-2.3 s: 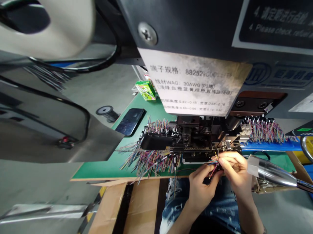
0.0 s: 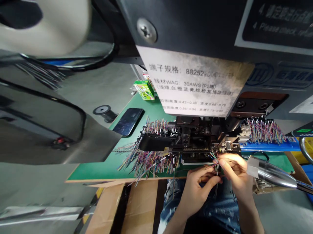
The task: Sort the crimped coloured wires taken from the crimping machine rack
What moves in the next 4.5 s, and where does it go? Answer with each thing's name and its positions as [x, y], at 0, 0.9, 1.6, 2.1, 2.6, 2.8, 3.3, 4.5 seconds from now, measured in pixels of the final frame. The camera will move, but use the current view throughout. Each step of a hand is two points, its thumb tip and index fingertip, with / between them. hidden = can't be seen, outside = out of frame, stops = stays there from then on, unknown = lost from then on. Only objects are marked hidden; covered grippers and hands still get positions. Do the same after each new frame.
left hand: [222, 176]/[223, 175] [222, 184]/[220, 187] [217, 173]/[221, 172] [215, 174]/[220, 173] [217, 176]/[220, 176] [216, 176]/[220, 178] [217, 180]/[217, 188] [210, 169]/[218, 170]
right hand: [219, 161]/[216, 159] [219, 165]/[217, 169] [217, 161]/[215, 160] [217, 162]/[215, 161] [218, 161]/[215, 160] [218, 160]/[214, 158] [218, 165]/[217, 170] [218, 161]/[217, 161]

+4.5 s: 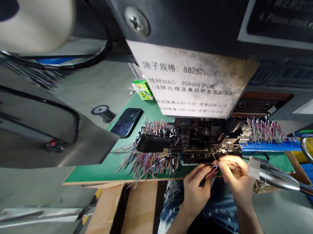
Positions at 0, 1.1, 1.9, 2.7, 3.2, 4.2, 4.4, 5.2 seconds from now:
left hand: [210, 170]/[218, 171] [213, 173]/[218, 176] [214, 173]/[217, 175] [212, 173]/[217, 174] [211, 172]/[217, 171] [210, 170]/[217, 171] [210, 170]/[217, 171] [212, 177]/[217, 180]
right hand: [218, 161]/[217, 161] [216, 166]/[214, 168] [218, 160]/[215, 158] [219, 163]/[217, 164] [218, 160]/[215, 158] [220, 160]/[217, 159] [218, 159]/[215, 159] [219, 167]/[214, 168]

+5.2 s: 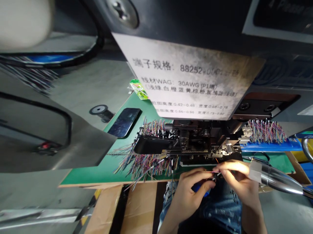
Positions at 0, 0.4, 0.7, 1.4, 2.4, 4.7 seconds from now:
bundle of coloured wires: [216, 175] [215, 169] [215, 168] [214, 168] [215, 195] hidden
left hand: [212, 178]/[217, 181] [211, 175]/[216, 176] [212, 175]/[215, 176] [211, 175]/[215, 176] [220, 201]/[220, 198] [177, 165]/[176, 170]
right hand: [220, 168]/[214, 170] [218, 161]/[214, 160] [218, 160]/[214, 159] [217, 160]/[214, 159] [221, 196]/[221, 173] [227, 209]/[223, 206]

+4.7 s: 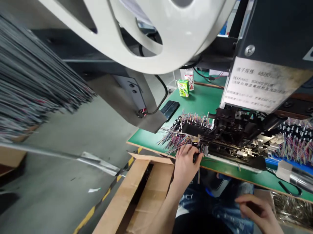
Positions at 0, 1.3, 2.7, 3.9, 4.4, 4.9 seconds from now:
bundle of coloured wires: [198, 158] [232, 180] [235, 183] [229, 182] stops
left hand: [199, 153]/[198, 156] [235, 186]/[227, 187] [237, 178]/[230, 184] [232, 173]/[227, 179] [231, 174]/[228, 178] [230, 171]/[228, 175]
right hand: [240, 205]/[235, 204] [233, 182]/[229, 177] [234, 183]/[228, 173] [225, 181]/[222, 181] stops

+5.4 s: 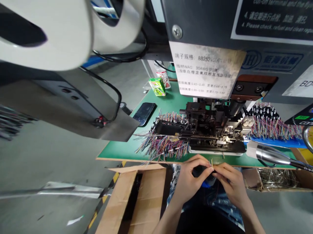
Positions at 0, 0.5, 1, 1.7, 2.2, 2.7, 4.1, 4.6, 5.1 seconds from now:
bundle of coloured wires: [213, 172] [215, 174] [219, 173] [217, 167] [218, 161] [219, 157] [220, 158] [221, 155] [219, 154]
left hand: [212, 167]/[211, 172] [214, 169]/[214, 175] [218, 168]/[215, 174] [221, 172]/[220, 173] [223, 167]/[223, 169] [226, 162]/[225, 163] [226, 166]/[226, 168] [223, 162]/[222, 163] [223, 162]/[222, 162]
right hand: [214, 172]/[206, 170] [215, 175]/[210, 174] [219, 170]/[216, 169] [219, 161]/[216, 159] [220, 153]/[219, 152] [220, 149]/[218, 148] [222, 151]/[221, 148] [222, 147]/[219, 146] [219, 145]/[218, 145]

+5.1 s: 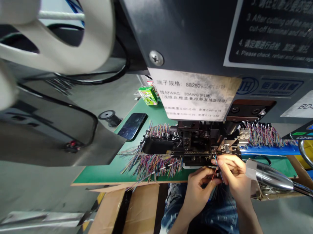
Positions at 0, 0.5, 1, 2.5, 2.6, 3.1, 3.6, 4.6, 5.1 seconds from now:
bundle of coloured wires: [218, 170] [219, 176] [221, 185] [212, 207] [212, 211] [228, 207] [223, 199] [217, 201] [219, 203]
black scissors: [261, 161] [261, 161] hidden [266, 176] [263, 178] [252, 210] [239, 204] [239, 211] [237, 225]
left hand: [222, 178]/[221, 178] [215, 179]/[220, 180] [219, 189]/[219, 191] [219, 187]/[214, 189] [221, 190]/[215, 192] [234, 205]/[229, 212] [226, 199]/[224, 209] [221, 195]/[216, 201] [217, 193]/[219, 201]
right hand: [217, 160]/[215, 160] [220, 169]/[217, 171] [221, 175]/[221, 172] [266, 173]/[259, 169] [263, 181]/[260, 175] [238, 207]/[243, 193] [225, 195]/[232, 186] [227, 213]/[221, 186] [228, 226]/[218, 213]

